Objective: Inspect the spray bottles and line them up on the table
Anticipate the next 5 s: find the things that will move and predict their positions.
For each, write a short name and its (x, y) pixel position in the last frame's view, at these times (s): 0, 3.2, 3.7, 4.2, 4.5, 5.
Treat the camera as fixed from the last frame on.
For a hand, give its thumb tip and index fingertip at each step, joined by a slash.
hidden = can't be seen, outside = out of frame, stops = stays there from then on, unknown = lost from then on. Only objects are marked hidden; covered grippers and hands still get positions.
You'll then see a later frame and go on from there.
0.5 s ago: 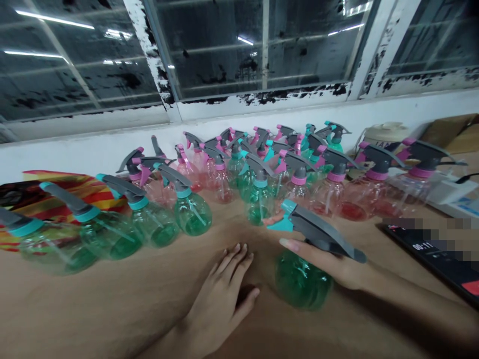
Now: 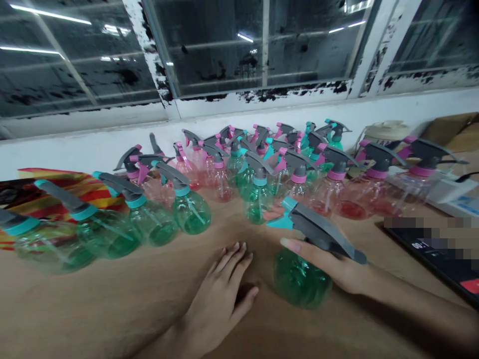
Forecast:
green spray bottle: (305, 259) (308, 265) (307, 264) (284, 247) (241, 219) (226, 205)
left hand: (254, 288)/(253, 257) (255, 289)/(253, 260) (255, 290)/(254, 263) (258, 300)/(256, 280) (275, 330)/(266, 300) (275, 331)/(266, 304)
right hand: (284, 243)/(278, 235) (287, 248)/(287, 249) (294, 274)/(289, 227) (275, 248)/(283, 237) (231, 217)/(240, 210) (214, 196)/(223, 197)

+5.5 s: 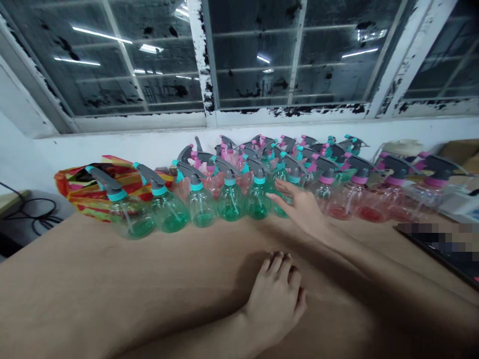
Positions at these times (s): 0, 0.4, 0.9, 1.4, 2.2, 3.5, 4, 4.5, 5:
green spray bottle: (289, 189) (289, 189) (291, 200) (308, 218) (310, 214) (321, 210) (320, 209) (321, 208) (322, 212)
left hand: (306, 293)/(300, 276) (303, 291)/(301, 274) (303, 291)/(300, 271) (301, 290)/(300, 270) (282, 270)/(284, 251) (283, 267)/(287, 246) stops
right hand: (270, 194)/(274, 182) (299, 189)/(304, 183) (287, 196)/(298, 193) (296, 199)/(296, 186) (300, 193)/(296, 194) (309, 190)/(304, 192) (307, 192)/(300, 185) (307, 192)/(301, 188) (306, 195)/(300, 196)

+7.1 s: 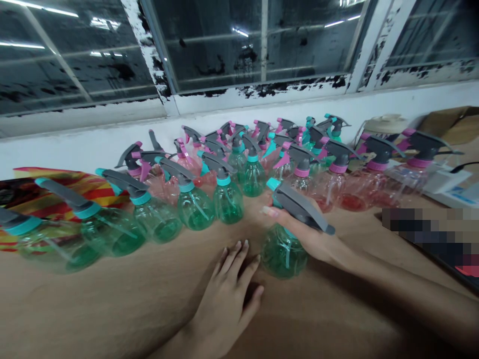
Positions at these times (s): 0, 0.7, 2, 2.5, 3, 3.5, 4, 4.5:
green spray bottle: (286, 239) (281, 233) (262, 199) (260, 193) stops
pink spray bottle: (300, 183) (300, 183) (300, 183) (300, 183) (300, 183) (296, 189) (324, 220) (350, 248)
left hand: (257, 286)/(260, 260) (257, 287)/(259, 261) (263, 290)/(260, 263) (261, 289)/(260, 263) (257, 287)/(258, 262) (256, 284)/(258, 260) (255, 282)/(259, 258) (268, 280)/(271, 256)
right hand: (266, 212)/(267, 214) (258, 226)/(263, 202) (255, 201)/(265, 192) (255, 194)/(263, 179) (296, 189)/(295, 186) (294, 184)/(306, 171) (316, 228)/(331, 206) (345, 242)/(332, 185)

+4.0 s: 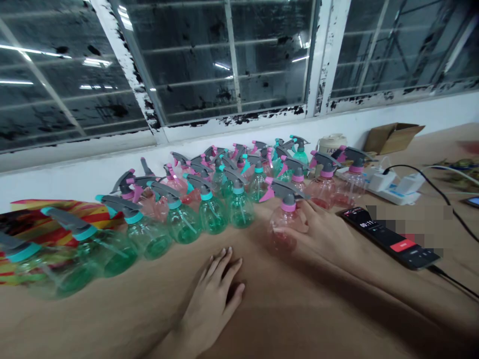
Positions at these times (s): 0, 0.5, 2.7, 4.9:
pink spray bottle: (286, 221) (300, 238) (287, 220) hidden
left hand: (239, 284)/(242, 262) (250, 281)/(252, 259) (257, 279)/(262, 254) (259, 279)/(262, 254)
right hand: (281, 228)/(294, 210) (299, 236)/(288, 193) (275, 212)/(277, 214) unknown

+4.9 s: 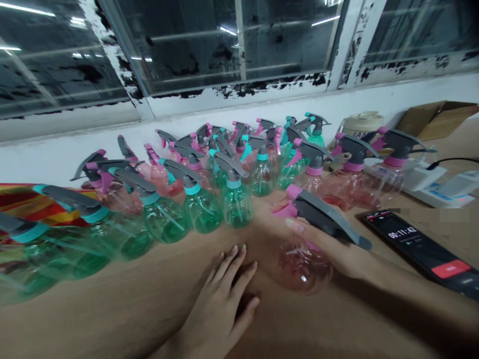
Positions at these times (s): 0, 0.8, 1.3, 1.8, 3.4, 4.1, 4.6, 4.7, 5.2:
pink spray bottle: hidden (305, 250) (305, 251) (305, 250) (310, 255) (307, 253) (277, 210) (273, 204) (271, 197)

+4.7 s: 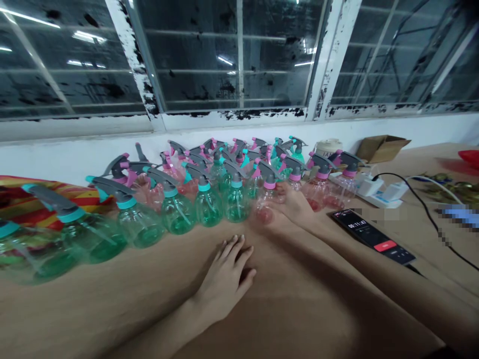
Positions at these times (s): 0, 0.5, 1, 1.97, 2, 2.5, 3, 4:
pink spray bottle: (293, 185) (293, 185) (293, 185) (312, 226) (313, 226) (305, 225) (285, 219) (282, 218)
right hand: (266, 202)/(271, 188) (268, 197)/(274, 181) (302, 181)/(310, 177) (305, 227)/(316, 205) (306, 226)/(316, 201) (295, 210)/(288, 198) (272, 202)/(267, 198) (272, 204)/(279, 206)

